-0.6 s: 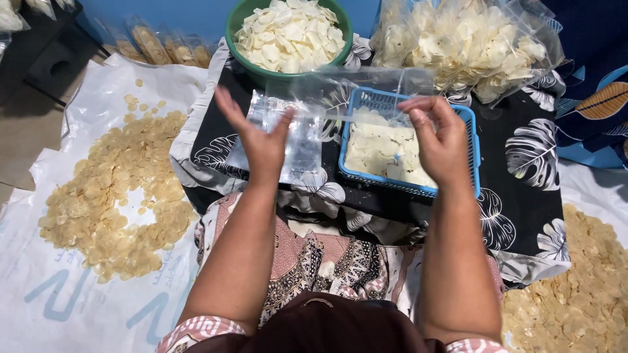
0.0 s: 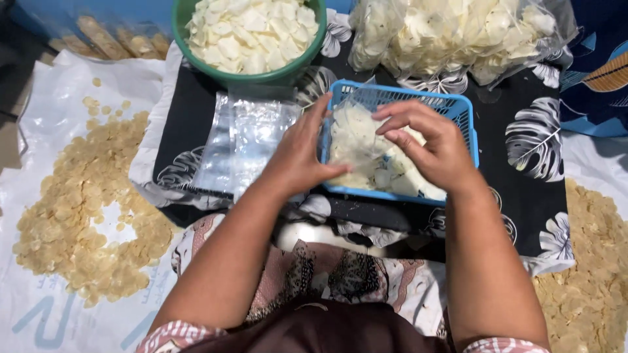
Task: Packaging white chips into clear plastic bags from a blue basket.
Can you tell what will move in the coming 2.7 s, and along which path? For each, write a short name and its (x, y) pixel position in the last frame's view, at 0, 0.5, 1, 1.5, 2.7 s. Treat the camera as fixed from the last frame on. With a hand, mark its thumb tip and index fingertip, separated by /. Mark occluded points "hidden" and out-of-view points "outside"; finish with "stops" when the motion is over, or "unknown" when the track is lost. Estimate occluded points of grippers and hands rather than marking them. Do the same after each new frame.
clear plastic bag: (358, 132) (348, 114) (328, 110) (352, 125) (312, 106)
small handful of white chips: hidden hidden (410, 143) (392, 99) hidden
left hand: (348, 174)/(327, 93) (353, 151)/(322, 76) (348, 149)/(309, 83) (353, 173)/(332, 99) (332, 139)/(294, 92)
right hand: (384, 134)/(379, 135) (408, 135)/(408, 134) (404, 151)/(405, 148) (401, 103)/(398, 106) (362, 165)/(359, 165)

